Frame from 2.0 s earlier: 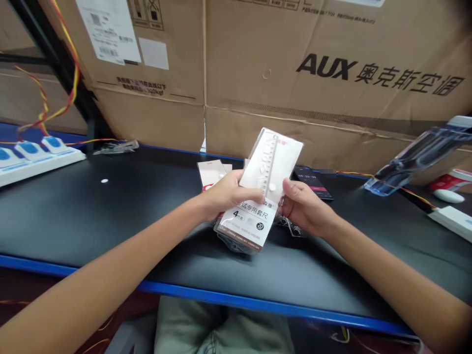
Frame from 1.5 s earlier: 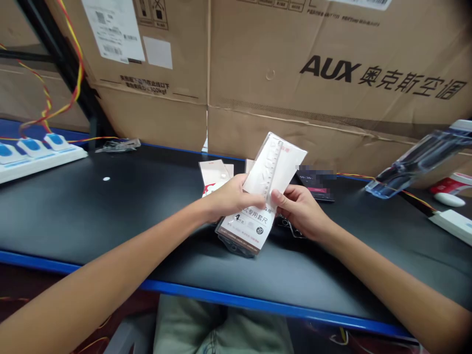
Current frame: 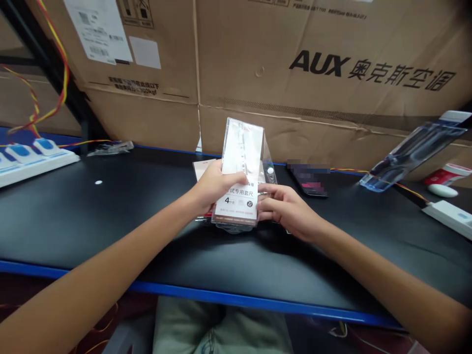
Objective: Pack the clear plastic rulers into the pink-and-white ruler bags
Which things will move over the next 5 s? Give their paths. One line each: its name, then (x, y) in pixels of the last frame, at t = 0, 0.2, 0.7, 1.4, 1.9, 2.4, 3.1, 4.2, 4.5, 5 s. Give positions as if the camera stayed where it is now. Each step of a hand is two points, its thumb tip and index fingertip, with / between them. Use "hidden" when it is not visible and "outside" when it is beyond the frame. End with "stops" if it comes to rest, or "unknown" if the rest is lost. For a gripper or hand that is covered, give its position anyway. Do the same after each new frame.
pink-and-white ruler bag: (240, 174) (238, 169) (242, 174) (251, 189) (258, 186) (243, 179) (252, 180) stops
pink-and-white ruler bag: (203, 170) (203, 170) (203, 170) (203, 170) (203, 170) (203, 170) (203, 170) (209, 182) (200, 179) (196, 187)
pink-and-white ruler bag: (221, 170) (221, 170) (221, 170) (221, 170) (221, 170) (221, 170) (221, 170) (221, 170) (221, 170) (199, 201)
clear plastic stencil ruler: hidden hidden hidden hidden hidden (277, 205) (276, 198) (276, 183) (270, 191) (270, 198)
left hand: (250, 182)/(250, 172) (247, 178)/(247, 170) (251, 184)/(251, 172) (260, 201)/(264, 189) (268, 198)/(268, 186) (247, 175)/(239, 171) (253, 201)/(252, 175) (217, 179)/(202, 169) (202, 179)/(192, 164) (213, 179)/(197, 159)
right hand: (255, 206)/(248, 193) (259, 202)/(254, 193) (265, 208)/(256, 187) (264, 189)/(254, 186) (270, 179)/(262, 177) (267, 188)/(267, 186) (272, 193)/(273, 195) (278, 181)/(277, 170) (272, 188)/(269, 179) (269, 192)/(264, 188)

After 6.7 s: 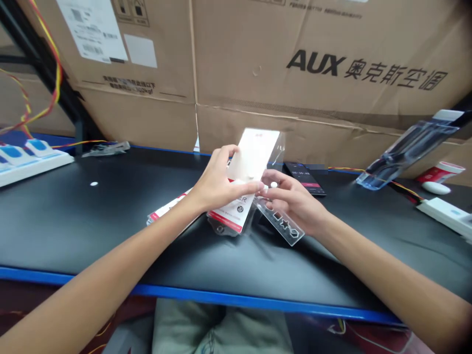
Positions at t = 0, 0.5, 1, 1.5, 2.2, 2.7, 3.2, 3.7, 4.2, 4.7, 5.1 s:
pink-and-white ruler bag: (246, 179) (256, 167) (258, 167) (258, 167) (269, 170) (271, 167) (245, 164) (228, 163) (245, 175) (241, 184) (245, 187)
clear plastic stencil ruler: (279, 217) (282, 207) (286, 200) (287, 201) (283, 206) (281, 212) (284, 187) (285, 227) (268, 204) (239, 202) (234, 208)
left hand: (259, 186)/(244, 154) (261, 193)/(245, 158) (258, 180)/(245, 168) (255, 178)/(247, 171) (260, 193)/(252, 177) (262, 187)/(252, 173) (246, 176)/(230, 166) (231, 165)/(217, 164) (247, 177)/(232, 177) (253, 175)/(236, 189) (253, 180)/(239, 191)
right hand: (262, 193)/(261, 177) (266, 184)/(270, 170) (271, 181)/(273, 167) (269, 181)/(272, 169) (267, 179)/(272, 176) (266, 182)/(267, 176) (277, 175)/(286, 164) (267, 195)/(273, 187) (262, 190)/(258, 180) (264, 198)/(254, 179) (254, 213)/(244, 200)

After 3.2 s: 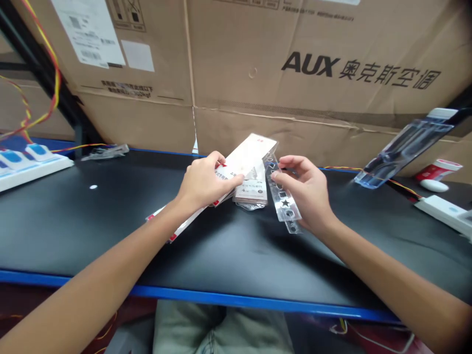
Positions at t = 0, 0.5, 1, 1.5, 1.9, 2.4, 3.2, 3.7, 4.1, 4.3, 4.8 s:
pink-and-white ruler bag: (242, 165) (226, 165) (242, 176) (238, 186) (242, 188) (243, 191) (244, 171) (252, 185) (253, 186) (257, 182) (265, 174)
clear plastic stencil ruler: (280, 188) (281, 227) (264, 204) (236, 204) (230, 210) (236, 206) (236, 160) (244, 170) (247, 167) (251, 162) (260, 157)
left hand: (243, 177)/(227, 168) (228, 167)/(215, 166) (244, 178)/(230, 179) (249, 176)/(234, 190) (250, 181)/(237, 192) (251, 182)/(239, 192) (256, 183)/(245, 168) (258, 194)/(258, 178) (259, 196)/(259, 180) (261, 201)/(261, 188) (258, 208)/(261, 197)
right hand: (273, 176)/(281, 165) (263, 196)/(268, 188) (258, 191)/(254, 182) (260, 199)/(250, 180) (250, 214)/(240, 201) (250, 210)/(241, 208) (264, 182)/(264, 181) (264, 182)/(257, 179) (260, 186)/(252, 183) (262, 183)/(255, 179) (268, 176)/(265, 179)

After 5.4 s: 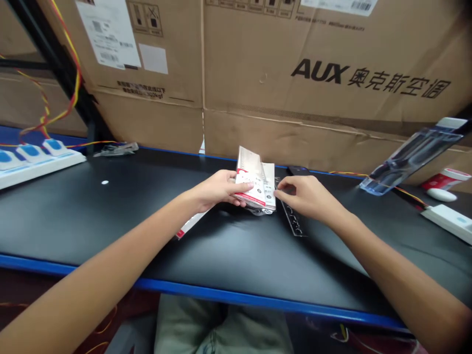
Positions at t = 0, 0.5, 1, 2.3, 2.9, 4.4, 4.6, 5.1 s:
pink-and-white ruler bag: (192, 219) (192, 219) (195, 203) (192, 198) (195, 202) (219, 158) (263, 137) (302, 211)
clear plastic stencil ruler: (291, 214) (289, 222) (294, 236) (312, 222) (316, 228) hidden (300, 188) (314, 219)
left hand: (258, 186)/(255, 187) (258, 194)/(237, 199) (229, 190)/(215, 179) (211, 189)/(200, 176) (198, 187)/(204, 185) (216, 147)/(223, 139) (243, 146)/(251, 140) (274, 209)/(268, 220)
right hand: (277, 191)/(278, 194) (276, 201)/(271, 194) (276, 201)/(272, 188) (286, 219)/(279, 209) (285, 215)/(286, 214) unknown

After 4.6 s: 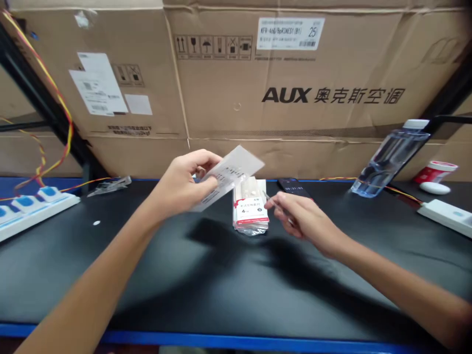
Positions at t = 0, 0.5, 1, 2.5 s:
pink-and-white ruler bag: (225, 178) (279, 252) (245, 212) (153, 236)
clear plastic stencil ruler: (280, 211) (299, 242) (298, 228) (289, 184)
left hand: (219, 178)/(226, 171) (257, 236)/(254, 247) (227, 210)/(235, 217) (204, 198)/(180, 211)
right hand: (278, 195)/(267, 211) (263, 228)/(264, 229) (273, 195)/(264, 206) (318, 164)/(300, 179)

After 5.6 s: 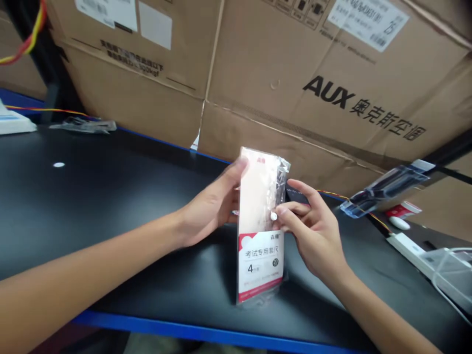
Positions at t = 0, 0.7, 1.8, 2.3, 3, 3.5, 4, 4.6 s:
pink-and-white ruler bag: (260, 228) (261, 245) (253, 265) (250, 264) (255, 251) (258, 255) (261, 257) (261, 193)
clear plastic stencil ruler: (279, 202) (285, 225) (273, 236) (258, 239) (257, 227) (258, 229) (260, 229) (263, 179)
left hand: (260, 170)/(274, 192) (272, 207)/(272, 202) (273, 220)/(281, 217) (276, 235)/(281, 223) (272, 212)/(268, 204) (271, 214)/(267, 206) (272, 217)/(268, 207) (262, 204)/(252, 197)
right hand: (279, 211)/(288, 184) (296, 199)/(295, 186) (287, 207)/(288, 212) (278, 212)/(277, 222) (272, 234)/(261, 228) (270, 233)/(253, 217) (270, 231)/(261, 231) (271, 212)/(267, 214)

